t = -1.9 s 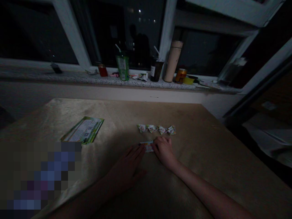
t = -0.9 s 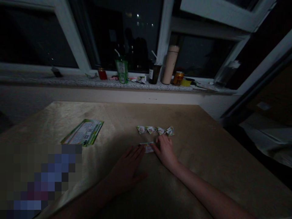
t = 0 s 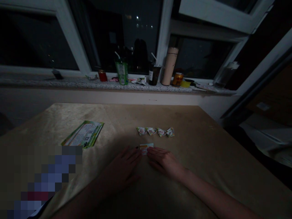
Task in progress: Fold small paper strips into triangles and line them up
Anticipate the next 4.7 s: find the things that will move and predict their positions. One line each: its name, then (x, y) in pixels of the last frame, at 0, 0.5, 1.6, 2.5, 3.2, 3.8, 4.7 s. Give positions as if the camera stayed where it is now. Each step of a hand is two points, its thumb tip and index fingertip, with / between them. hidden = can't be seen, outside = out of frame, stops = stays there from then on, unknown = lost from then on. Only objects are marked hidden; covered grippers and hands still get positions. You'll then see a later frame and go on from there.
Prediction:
left hand: (140, 176)/(144, 156) (140, 176)/(145, 156) (138, 175)/(144, 155) (137, 170)/(144, 154) (139, 159)/(145, 151) (139, 164)/(148, 154) (142, 182)/(150, 158)
right hand: (151, 163)/(145, 156) (150, 167)/(144, 155) (158, 157)/(150, 154) (158, 158)/(151, 155) (152, 159)/(147, 152) (150, 159)/(144, 156) (152, 165)/(153, 162)

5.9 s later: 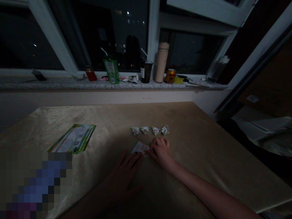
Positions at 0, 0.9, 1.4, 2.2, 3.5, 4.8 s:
left hand: (141, 187)/(146, 158) (142, 188)/(146, 159) (142, 189)/(145, 159) (138, 184)/(144, 159) (139, 181)/(144, 161) (138, 169)/(144, 162)
right hand: (146, 150)/(151, 152) (146, 149)/(151, 151) (146, 150)/(151, 151) (150, 165)/(142, 160) (157, 160)/(151, 157) (149, 163)/(146, 162)

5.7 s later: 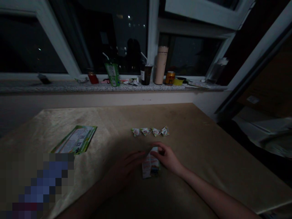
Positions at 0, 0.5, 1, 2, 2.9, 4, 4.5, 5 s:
small folded printed paper: (151, 164) (146, 159) (144, 158) (146, 156) (145, 153) stops
left hand: (132, 166)/(146, 159) (138, 174)/(145, 160) (139, 174)/(143, 159) (139, 164)/(144, 161) (134, 168)/(144, 160) (137, 180)/(144, 159) (138, 181)/(145, 159) (139, 182)/(146, 159)
right hand: (151, 153)/(150, 146) (152, 176)/(145, 158) (150, 170)/(145, 159) (149, 164)/(150, 162) (148, 156)/(153, 158) (149, 154)/(154, 156) stops

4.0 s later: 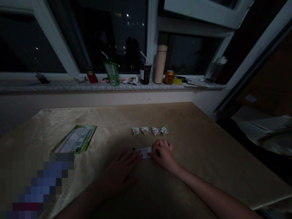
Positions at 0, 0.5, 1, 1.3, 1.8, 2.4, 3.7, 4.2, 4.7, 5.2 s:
right hand: (149, 153)/(154, 155) (150, 153)/(153, 154) (151, 153)/(152, 154) (151, 154)/(152, 155) (148, 163)/(145, 157) (149, 162)/(146, 157) (156, 160)/(151, 154) (152, 164)/(146, 159) stops

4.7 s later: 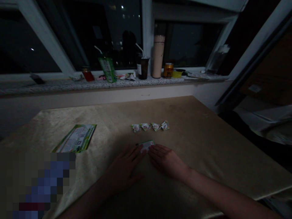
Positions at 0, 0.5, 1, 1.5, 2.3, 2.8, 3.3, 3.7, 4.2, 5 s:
small folded printed paper: (147, 145) (147, 146) (147, 147) (147, 147) (147, 147) (146, 146) (145, 147) (144, 146) (146, 150) (145, 154)
right hand: (151, 160)/(147, 154) (151, 158)/(147, 154) (155, 155)/(151, 152) (157, 154)/(153, 153) (157, 155)/(152, 153) (152, 161)/(145, 155) (151, 163)/(144, 154) (150, 166)/(143, 153) (151, 159)/(144, 155) (151, 159)/(148, 159)

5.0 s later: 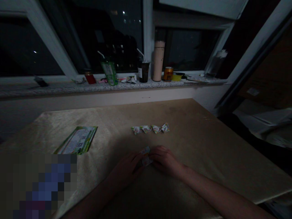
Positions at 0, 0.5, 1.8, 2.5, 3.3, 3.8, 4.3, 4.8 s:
small folded printed paper: (146, 156) (145, 157) (142, 155) (143, 151) stops
left hand: (143, 165)/(146, 156) (143, 164)/(143, 159) (136, 159)/(140, 156) (138, 182)/(146, 158) (142, 186)/(149, 160) (140, 187)/(147, 161) (141, 184)/(149, 161) (142, 187)/(149, 161)
right hand: (152, 161)/(148, 161) (148, 167)/(146, 163) (150, 164)/(146, 164) (150, 155)/(152, 155) (152, 153)/(155, 153) (151, 151)/(154, 152) stops

